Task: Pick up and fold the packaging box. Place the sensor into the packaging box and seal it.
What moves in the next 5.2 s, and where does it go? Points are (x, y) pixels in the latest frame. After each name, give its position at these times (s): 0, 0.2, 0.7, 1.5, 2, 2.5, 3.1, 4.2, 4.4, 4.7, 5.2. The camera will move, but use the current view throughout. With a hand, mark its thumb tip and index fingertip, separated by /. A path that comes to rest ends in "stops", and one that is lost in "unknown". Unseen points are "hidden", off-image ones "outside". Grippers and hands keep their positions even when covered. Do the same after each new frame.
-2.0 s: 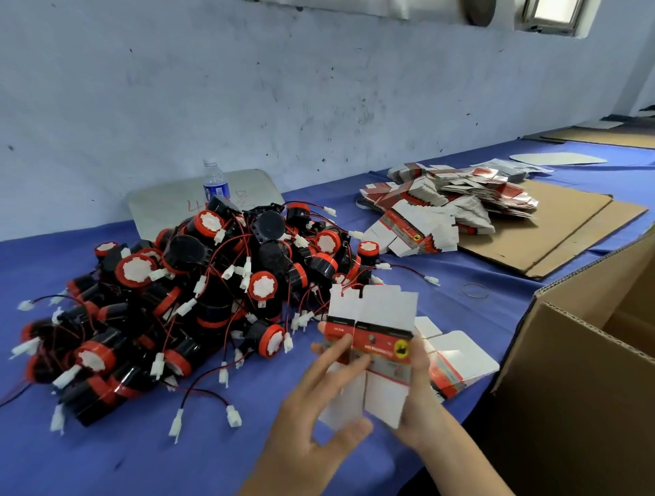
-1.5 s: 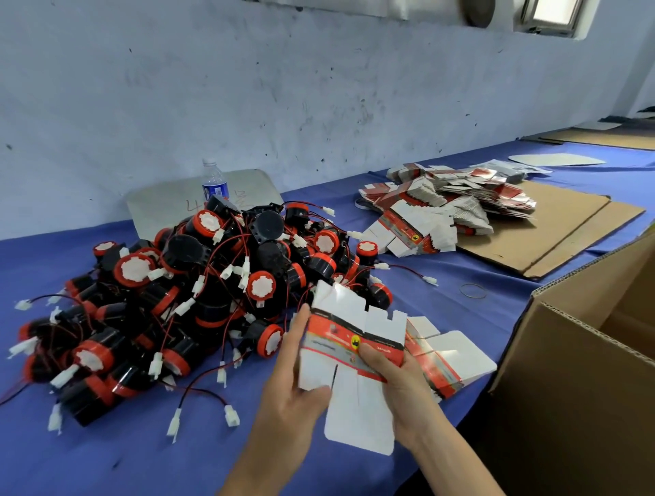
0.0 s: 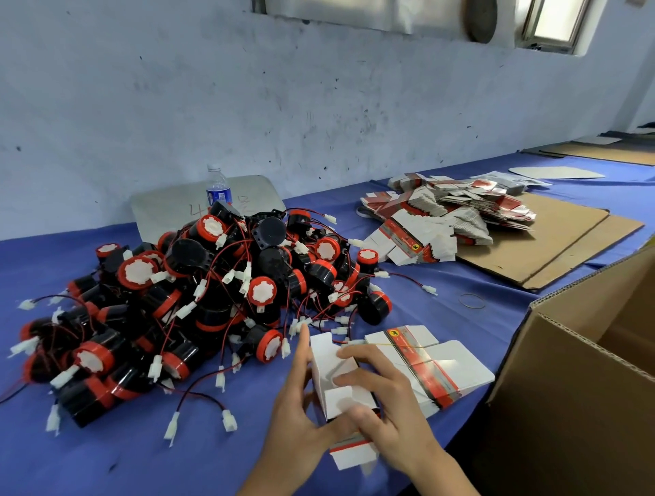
red and white packaging box: (343, 399) (347, 403) (346, 410) (328, 408) (345, 413) (318, 397) (310, 397) (298, 386) (301, 388) (305, 384) (310, 380)
black and red wired sensor: (263, 344) (263, 344) (263, 344) (263, 344) (265, 341) (250, 328) (321, 327) (299, 369) (300, 379) stops
left hand: (367, 408)/(307, 321) (366, 402)/(306, 317) (352, 389)/(350, 338) (331, 409)/(308, 361) (251, 360)/(280, 320) (283, 337)/(248, 310) (333, 364)/(299, 284) (327, 399)/(258, 333) (328, 407)/(262, 333) (314, 405)/(283, 342) (314, 411)/(316, 396)
right hand: (342, 384)/(331, 380) (351, 369)/(333, 364) (351, 370)/(339, 373) (335, 385)/(324, 353) (344, 364)/(335, 386) (298, 340)/(300, 371) (293, 355)/(304, 302) (282, 380)/(288, 342) (293, 390)/(296, 348) (299, 392)/(303, 355) (315, 370)/(301, 362)

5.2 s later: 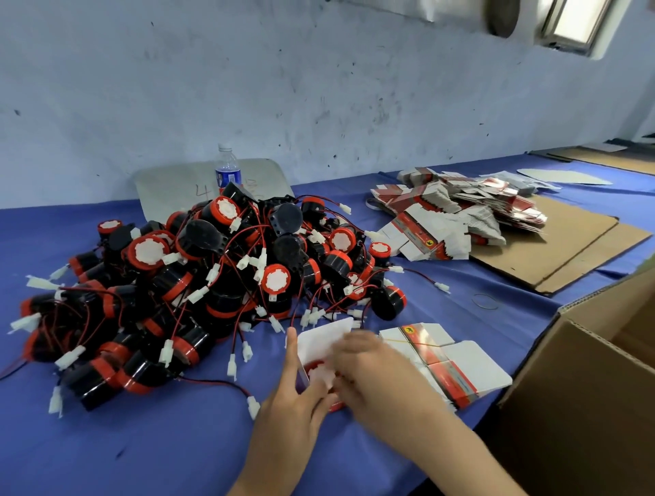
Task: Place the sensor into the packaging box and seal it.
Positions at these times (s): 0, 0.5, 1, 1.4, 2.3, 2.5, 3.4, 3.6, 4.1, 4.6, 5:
red and white packaging box: (325, 373) (334, 376) (335, 374) (330, 374) (329, 370) (330, 369) (331, 368) (334, 373) (336, 376) (330, 387) (326, 387)
left hand: (329, 405)/(333, 390) (340, 415)/(329, 406) (338, 408)/(327, 403) (342, 411)/(328, 404) (309, 418)/(328, 364) (311, 429)/(334, 377) (346, 411)/(349, 367) (347, 408)/(343, 378) (341, 388)/(347, 380) (306, 383)/(319, 372) (311, 382)/(321, 372)
right hand: (338, 365)/(321, 356) (359, 336)/(365, 357) (359, 326)/(368, 323) (350, 354)/(354, 355) (342, 364)/(338, 356) (354, 380)/(340, 357) (354, 369)/(340, 366) (381, 333)/(376, 353) (329, 346)/(316, 339) (326, 383)/(314, 357) (331, 384)/(313, 360)

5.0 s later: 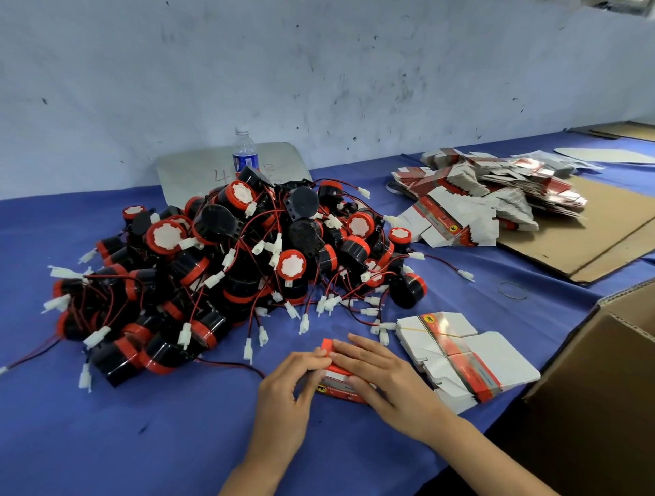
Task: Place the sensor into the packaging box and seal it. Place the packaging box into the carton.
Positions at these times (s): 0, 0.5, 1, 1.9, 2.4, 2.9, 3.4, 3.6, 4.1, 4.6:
red and white packaging box: (340, 375) (342, 375) (342, 373) (343, 374) (392, 379) outside hidden hidden hidden hidden
red and white packaging box: (465, 360) (465, 360) (465, 360) (465, 360) (465, 360) (465, 360) (460, 358) (458, 357) (481, 363) (505, 268)
left hand: (325, 369)/(336, 360) (327, 367)/(334, 363) (323, 367)/(321, 341) (330, 396)/(336, 363) (382, 402)/(366, 343) (335, 358)/(333, 325) (346, 376)/(359, 350) (345, 375)/(359, 351) (467, 427)/(465, 368) (455, 394)/(440, 347)
right hand: (346, 373)/(328, 347) (348, 373)/(327, 346) (351, 371)/(326, 351) (357, 385)/(329, 356) (377, 405)/(388, 351) (592, 266)/(571, 247) (487, 381)/(459, 348) (493, 375)/(465, 354) (507, 323)/(488, 323) (543, 283)/(532, 282)

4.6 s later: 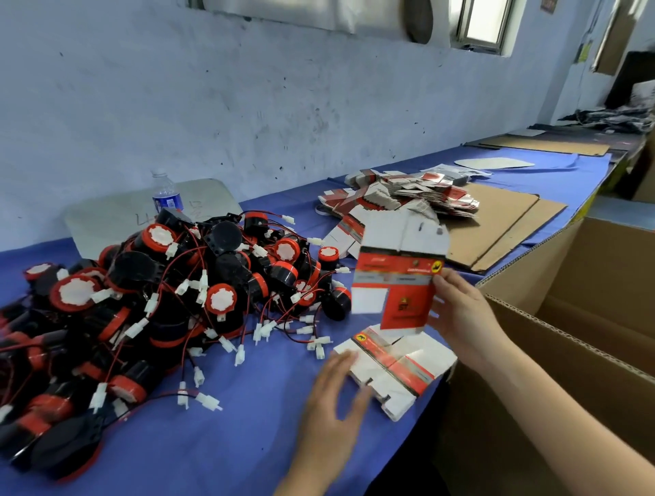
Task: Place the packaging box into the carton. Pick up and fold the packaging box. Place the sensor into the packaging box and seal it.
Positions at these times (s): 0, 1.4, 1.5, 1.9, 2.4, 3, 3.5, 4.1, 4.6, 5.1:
red and white packaging box: (399, 271) (280, 376) (267, 377) (283, 388) (297, 395) (293, 405) (282, 402) (301, 416) (245, 443) (245, 443)
black and red wired sensor: (68, 446) (68, 446) (68, 446) (68, 446) (68, 446) (68, 446) (68, 446) (68, 436) (93, 396) (229, 441)
left hand: (377, 389)/(361, 350) (322, 411)/(267, 340) (306, 410)/(267, 344) (307, 402)/(269, 345) (327, 429)/(270, 339) (313, 426)/(302, 388) (308, 421)/(273, 354) (119, 456)/(114, 417) (95, 371)/(104, 363) (269, 388)/(283, 371)
right hand: (430, 278)/(421, 279) (298, 370)/(291, 315) (288, 378)/(283, 319) (282, 371)/(272, 360) (297, 369)/(274, 331) (319, 353)/(299, 345) (309, 361)/(290, 338) (269, 383)/(279, 405) (287, 282)/(280, 274) (264, 422)/(231, 373)

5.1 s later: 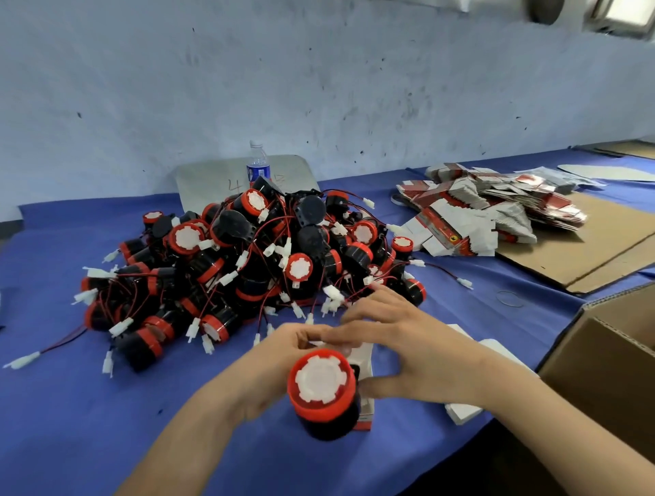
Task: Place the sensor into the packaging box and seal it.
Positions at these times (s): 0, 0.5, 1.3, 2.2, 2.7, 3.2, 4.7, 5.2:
red and white packaging box: (360, 399) (360, 399) (326, 390) (346, 376) (343, 374) (341, 372) (340, 364) (341, 363)
black and red wired sensor: (324, 391) (334, 348) (335, 364) (335, 374) (332, 374) (333, 374) (347, 371) (345, 366)
left hand: (346, 356)/(360, 344) (314, 324)/(336, 322) (355, 411)/(307, 315) (351, 419)/(349, 390) (350, 403)/(359, 373) (351, 401)/(361, 367) (331, 402)/(340, 361) (360, 456)/(352, 386)
right hand: (341, 386)/(316, 333) (346, 374)/(340, 337) (327, 397)/(326, 336) (406, 343)/(423, 308) (376, 343)/(377, 328) (365, 366)/(368, 363) (357, 354)/(338, 343) (379, 379)/(348, 337)

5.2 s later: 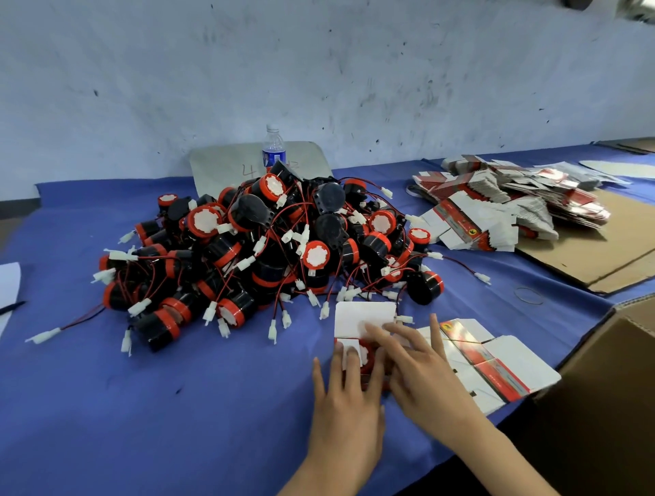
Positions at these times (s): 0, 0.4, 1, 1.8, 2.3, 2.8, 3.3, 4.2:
left hand: (375, 445)/(369, 376) (373, 414)/(377, 377) (387, 384)/(389, 352) (363, 362)/(361, 359) (344, 347)/(352, 341) (344, 353)/(351, 351) (339, 359)/(350, 359) (365, 375)/(368, 357)
right hand: (397, 370)/(367, 327) (386, 383)/(374, 360) (383, 284)/(360, 304) (368, 337)/(357, 319) (363, 354)/(356, 331) (368, 355)/(356, 339) (373, 365)/(355, 340) (377, 377)/(362, 337)

